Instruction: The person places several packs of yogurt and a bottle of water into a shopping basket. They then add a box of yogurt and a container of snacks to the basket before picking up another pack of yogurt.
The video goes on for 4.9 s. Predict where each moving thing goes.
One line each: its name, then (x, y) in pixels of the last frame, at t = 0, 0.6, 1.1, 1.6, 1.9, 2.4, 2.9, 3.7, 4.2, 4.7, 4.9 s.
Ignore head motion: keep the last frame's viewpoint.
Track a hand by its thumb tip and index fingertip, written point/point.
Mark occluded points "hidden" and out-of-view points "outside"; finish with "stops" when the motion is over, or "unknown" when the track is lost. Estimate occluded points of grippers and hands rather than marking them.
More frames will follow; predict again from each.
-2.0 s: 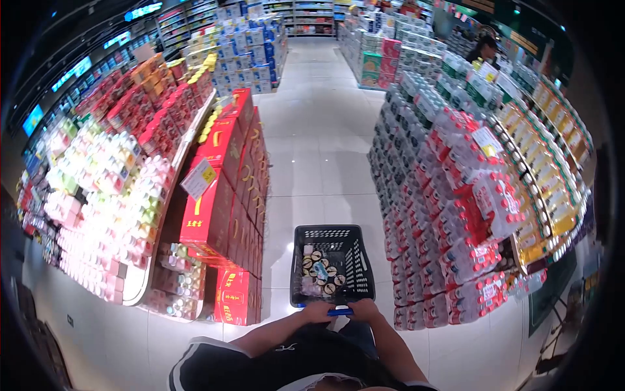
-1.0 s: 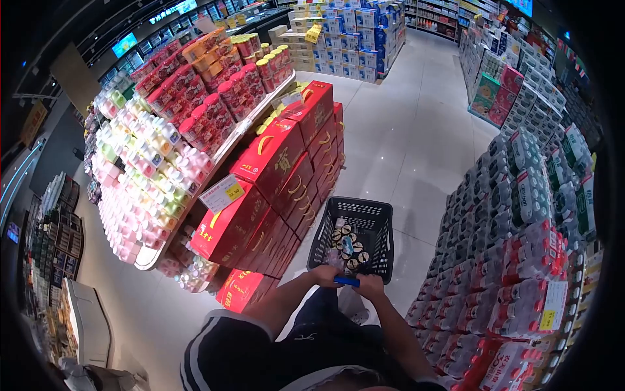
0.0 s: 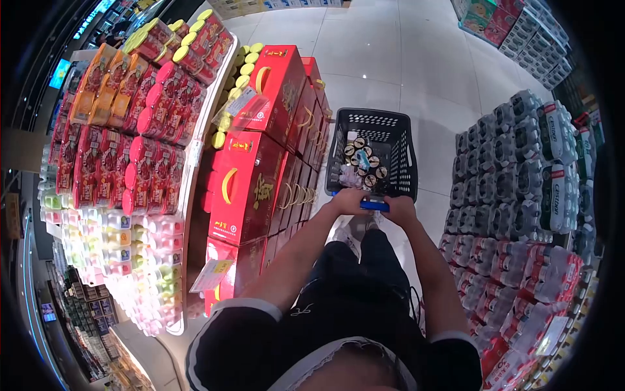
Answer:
black wheeled shopping basket with blue handle: (372, 156) (371, 129) (366, 107) (370, 99) (374, 97) (377, 98) (382, 97) (377, 97) stops
red three-pack of cans with pink lids: (164, 102) (164, 102) (164, 102) (163, 97) (161, 97) (146, 80) (338, 72) (362, 128) (390, 122) (391, 126) (384, 112)
left hand: (368, 213)/(365, 201) (364, 184)/(364, 173) (287, 74)/(293, 58) (166, 114)/(142, 106) (166, 110)/(145, 106) (154, 90)/(130, 78) (330, 74)/(331, 80) (368, 123)/(371, 134) (391, 115)/(383, 121) (395, 144)/(387, 137) (389, 145)/(383, 141)
right hand: (382, 211)/(388, 206) (386, 187)/(390, 181) (388, 165)/(393, 160) (392, 158)/(394, 156) (389, 153)/(395, 151) (389, 152)/(393, 148) (393, 157)/(395, 151) (390, 156)/(391, 150) stops

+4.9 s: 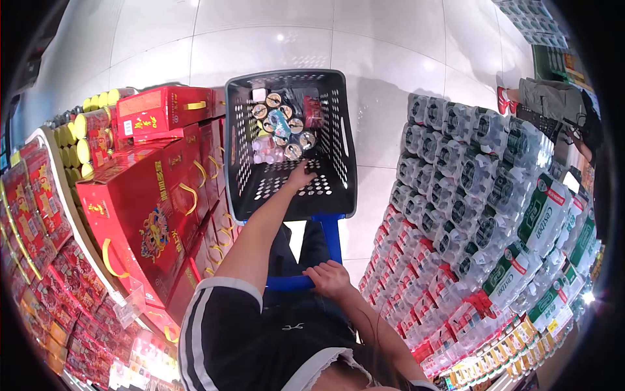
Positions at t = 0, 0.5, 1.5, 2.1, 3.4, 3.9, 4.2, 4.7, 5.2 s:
black wheeled shopping basket with blue handle: (290, 146) (281, 156) (244, 194) (253, 179) (252, 124) (270, 42) (258, 0) outside outside
left hand: (315, 175)/(307, 161) (315, 263)/(320, 259) unknown
right hand: (312, 280)/(309, 274) (309, 274)/(315, 272) (302, 267)/(308, 259) (305, 254)/(311, 245) (304, 221)/(311, 212) (303, 151)/(308, 141) (306, 84)/(310, 74) outside outside

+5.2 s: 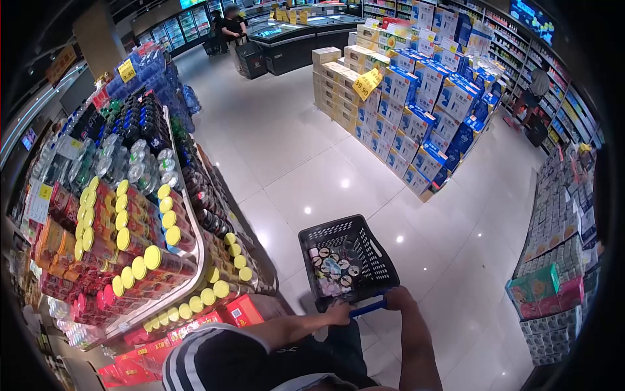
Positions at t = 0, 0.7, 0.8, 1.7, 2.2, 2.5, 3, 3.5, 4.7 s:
black wheeled shopping basket with blue handle: (346, 261) (302, 205) (294, 197) (261, 148) (253, 141) (252, 142) (253, 140) (253, 140) (261, 147)
three-pack of cans with clear lids and green sticker: (166, 166) (166, 166) (166, 166) (166, 166) (139, 156) (138, 164) (139, 163) (173, 117) (261, 149)
left hand: (346, 321)/(354, 311) (312, 244)/(304, 243) (305, 234)/(297, 234) (242, 167)/(236, 172) (136, 161)/(142, 170) (134, 168)/(147, 177) (135, 164)/(142, 170) (165, 132)/(169, 126) (262, 148)/(272, 153)
right hand: (385, 303)/(389, 301) (339, 225)/(340, 222) (331, 217)/(332, 214) (287, 161)/(290, 160) (279, 149)/(281, 148) (279, 150)/(281, 149) (278, 148)/(280, 147) (280, 150)/(283, 149) (284, 163)/(284, 162)

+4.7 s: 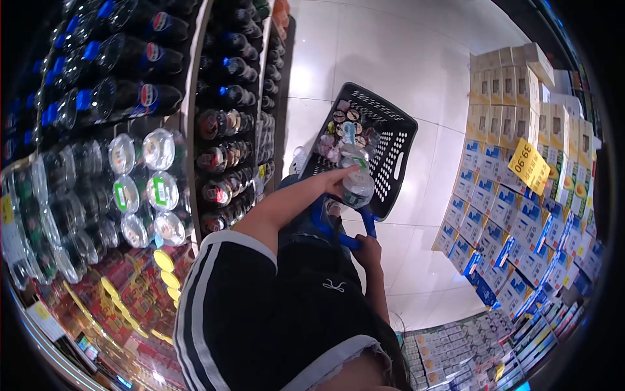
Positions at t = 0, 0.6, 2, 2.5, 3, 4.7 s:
black wheeled shopping basket with blue handle: (361, 150) (366, 148) (380, 155) hidden hidden (457, 74)
three-pack of cans with clear lids and green sticker: (355, 176) (331, 170) (363, 97) stops
left hand: (359, 166)/(364, 181) (341, 171)/(324, 157) unknown

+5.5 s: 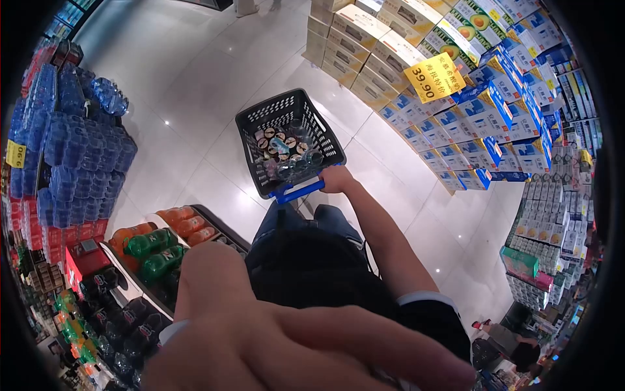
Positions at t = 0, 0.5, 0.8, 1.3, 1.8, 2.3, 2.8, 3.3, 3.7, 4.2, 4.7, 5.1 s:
black wheeled shopping basket with blue handle: (289, 143) (298, 151) (313, 162) (330, 191) (399, 215) (438, 235) (462, 230) (485, 233) (499, 243) (514, 240) (522, 232) (527, 227)
left hand: outside (259, 336)/(300, 207) (291, 230)/(292, 212) (325, 242)/(323, 234) (366, 254)/(368, 246) (397, 256)/(400, 248) (432, 226)/(437, 216) (466, 222)/(468, 213) (487, 232)/(488, 224) (503, 240)/(503, 232) (570, 239)/(570, 236) (583, 241)/(583, 239)
right hand: (322, 189)/(325, 184) (315, 206)/(315, 201) (311, 224)/(315, 215) (344, 235)/(345, 229) (381, 261)/(383, 255) (399, 268)/(402, 264) (424, 239)/(422, 236) unknown

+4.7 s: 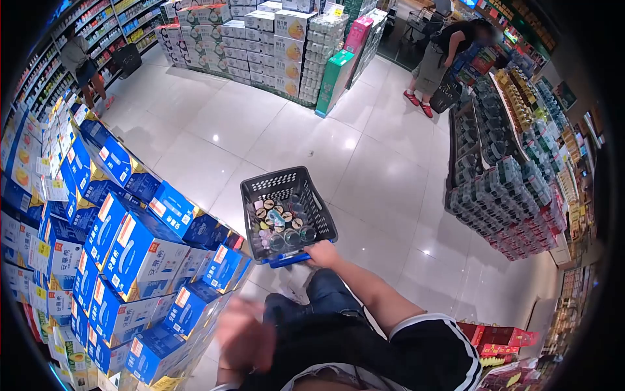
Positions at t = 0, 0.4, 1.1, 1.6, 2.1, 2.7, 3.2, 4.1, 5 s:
black wheeled shopping basket with blue handle: (286, 215) (277, 181) (250, 136) (222, 122) (196, 110) (167, 107) (146, 106) (131, 95) (120, 80)
left hand: (271, 344)/(255, 316) (251, 243)/(232, 214) (229, 35)/(222, 26) (160, 24)/(159, 18) (147, 16)/(145, 19) outside/(156, 4) (134, 71)/(134, 71) (130, 97)/(129, 100) (123, 78)/(122, 82)
right hand: (308, 262)/(310, 253) (297, 224)/(300, 217) (272, 167)/(272, 162) (249, 139)/(249, 137) (221, 121)/(220, 119) (187, 109)/(188, 111) (163, 108)/(164, 109) (135, 108)/(138, 108) (124, 89)/(125, 88)

